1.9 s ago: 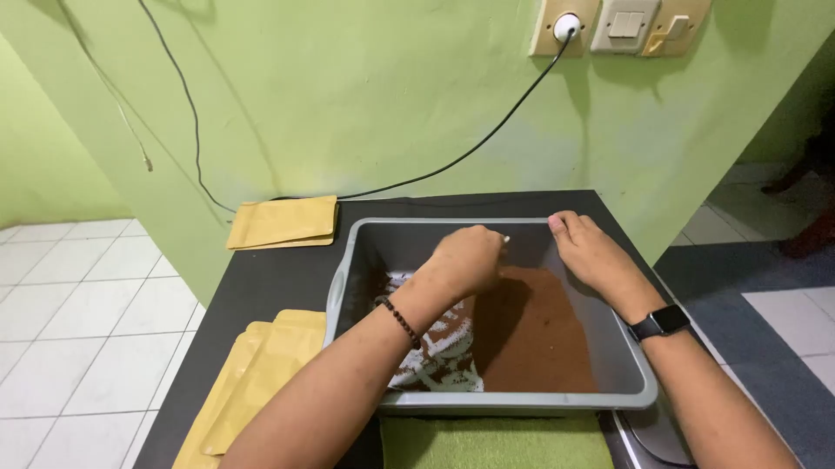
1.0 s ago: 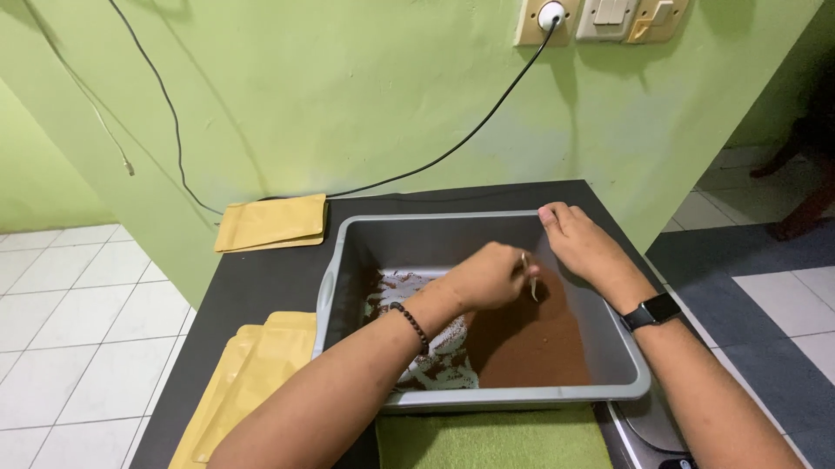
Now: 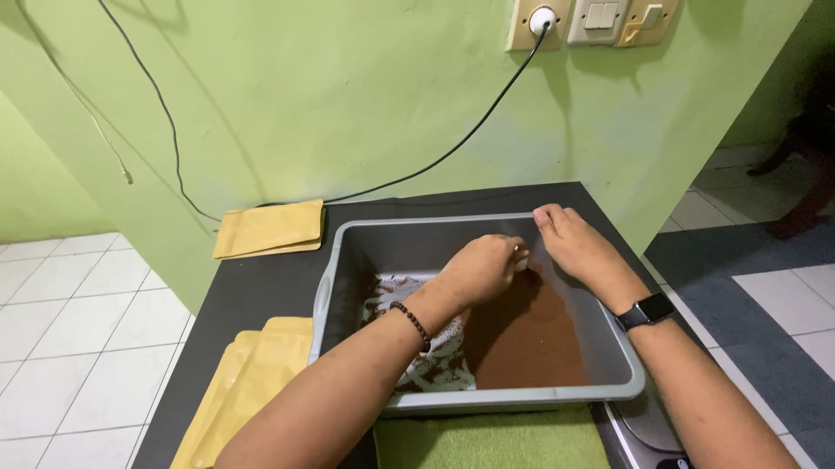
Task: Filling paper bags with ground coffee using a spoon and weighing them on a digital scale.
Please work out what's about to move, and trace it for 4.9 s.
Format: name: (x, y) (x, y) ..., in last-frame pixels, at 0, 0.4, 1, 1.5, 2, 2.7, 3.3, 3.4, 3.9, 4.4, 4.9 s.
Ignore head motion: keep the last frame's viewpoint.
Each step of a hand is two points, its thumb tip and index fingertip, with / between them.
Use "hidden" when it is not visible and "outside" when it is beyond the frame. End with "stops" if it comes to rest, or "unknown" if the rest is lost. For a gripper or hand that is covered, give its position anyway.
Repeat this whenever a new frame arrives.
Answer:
small metal spoon: (518, 255) (531, 273) (546, 281) (553, 288) (558, 312) (548, 293) (535, 269) (529, 283) (531, 266) (528, 269) (534, 290)
left hand: (517, 262)/(521, 260) (528, 276)/(530, 283) (552, 274)/(544, 285) (559, 280)/(551, 289) (573, 299)/(554, 316) (553, 291)/(541, 297) (545, 269)/(537, 276) (538, 283)/(534, 285) (526, 280)/(525, 276) (524, 284)/(528, 277) (538, 296)/(540, 288)

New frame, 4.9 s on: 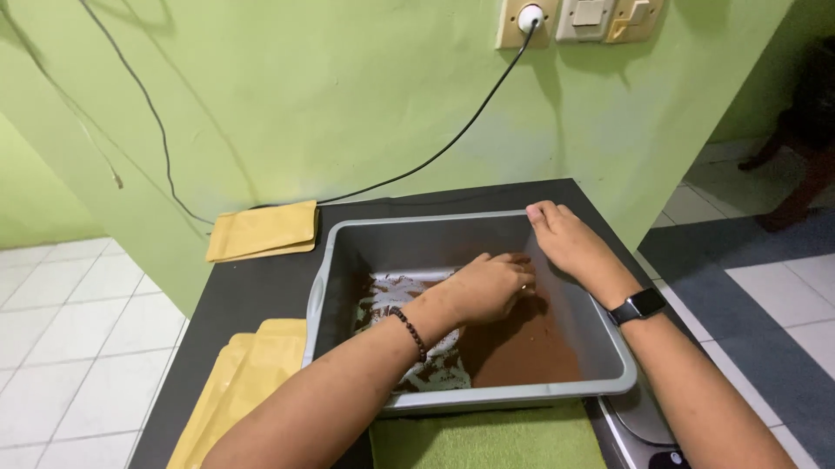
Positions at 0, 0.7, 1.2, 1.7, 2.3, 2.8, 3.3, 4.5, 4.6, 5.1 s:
small metal spoon: (524, 289) (531, 294) (539, 300) (549, 302) (553, 335) (570, 354) (557, 329) (541, 290) (537, 292) (529, 285)
left hand: (528, 295)/(531, 287) (527, 300)/(523, 299) (541, 306)/(533, 303) (549, 305)/(538, 304) (555, 342)/(538, 347) (578, 360)/(554, 361) (568, 331)/(543, 333) (544, 288)/(541, 286) (536, 295)/(533, 298) (530, 292)/(534, 288)

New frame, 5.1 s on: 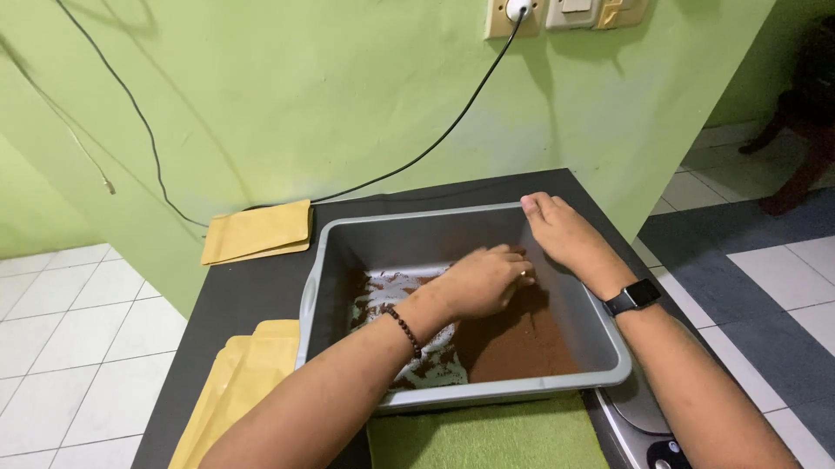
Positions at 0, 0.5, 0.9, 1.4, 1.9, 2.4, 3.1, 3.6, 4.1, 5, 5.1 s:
small metal spoon: (523, 276) (514, 266) (503, 256) (502, 245) (500, 242) (499, 245) (491, 254) (487, 247) (484, 245) (471, 226) (467, 237)
left hand: (523, 282)/(528, 279) (511, 273)/(519, 263) (498, 265)/(505, 254) (496, 253)/(502, 249) (495, 249)/(499, 243) (495, 259)/(495, 253) (478, 264)/(482, 264) (477, 266)/(478, 265) (476, 265)/(475, 261) (463, 246)/(462, 243) (459, 259)/(454, 256)

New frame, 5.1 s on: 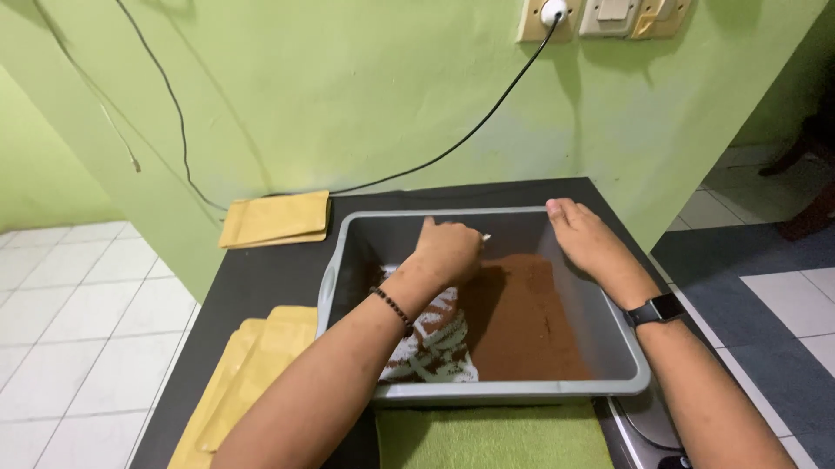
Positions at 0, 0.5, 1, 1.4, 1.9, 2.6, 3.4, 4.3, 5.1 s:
small metal spoon: (484, 238) (480, 240) (459, 228) (462, 233) (508, 238) (542, 277) (567, 322) (561, 324) (554, 299)
left hand: (475, 260)/(470, 257) (471, 265)/(463, 258) (447, 247)/(440, 246) (449, 252)/(444, 254) (507, 250)/(502, 258) (541, 280)/(542, 282) (575, 325)/(557, 326) (567, 328)/(553, 334) (546, 306)/(548, 304)

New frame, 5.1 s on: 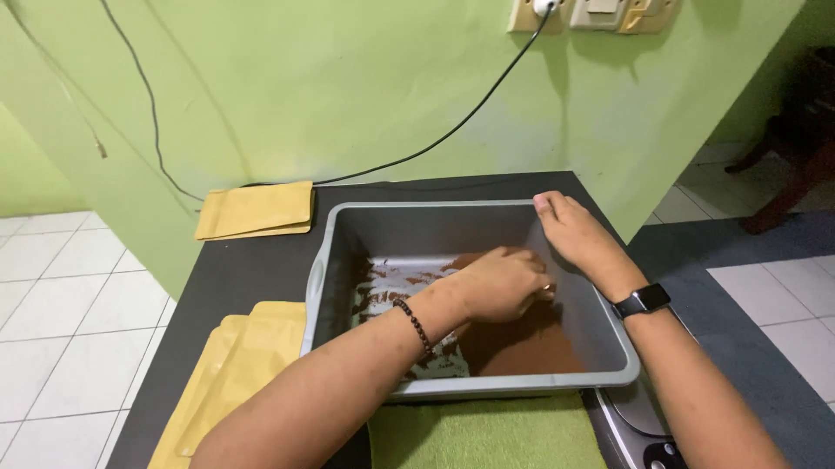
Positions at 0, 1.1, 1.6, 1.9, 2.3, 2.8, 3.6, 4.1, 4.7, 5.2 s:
small metal spoon: (545, 290) (517, 262) (511, 257) (526, 266) (531, 265) (542, 273) (557, 284) (562, 301) (563, 313) (557, 304)
left hand: (537, 298)/(539, 296) (520, 265)/(525, 259) (519, 261)/(517, 262) (526, 277)/(523, 283) (538, 270)/(525, 275) (539, 282)/(532, 287) (555, 299)/(544, 299) (558, 319)/(545, 322) (573, 313)/(553, 315) (571, 303)/(548, 307)

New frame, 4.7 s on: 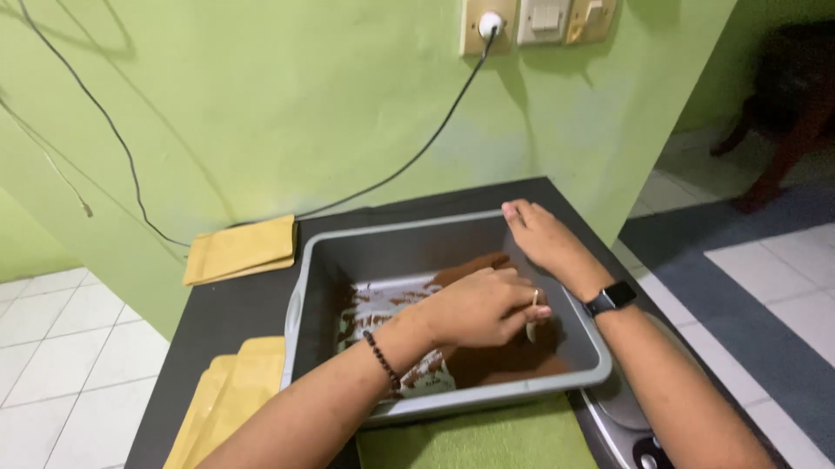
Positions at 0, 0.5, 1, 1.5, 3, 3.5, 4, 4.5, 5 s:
small metal spoon: (532, 315) (527, 307) (516, 281) (507, 272) (482, 255) (470, 241) (473, 249) (478, 240) (471, 235)
left hand: (540, 315)/(523, 318) (540, 305)/(519, 310) (517, 285)/(509, 286) (512, 280)/(507, 276) (484, 262)/(489, 255) (474, 247)/(474, 238) (474, 262)/(477, 260) (479, 254)/(480, 256) (471, 252)/(470, 254)

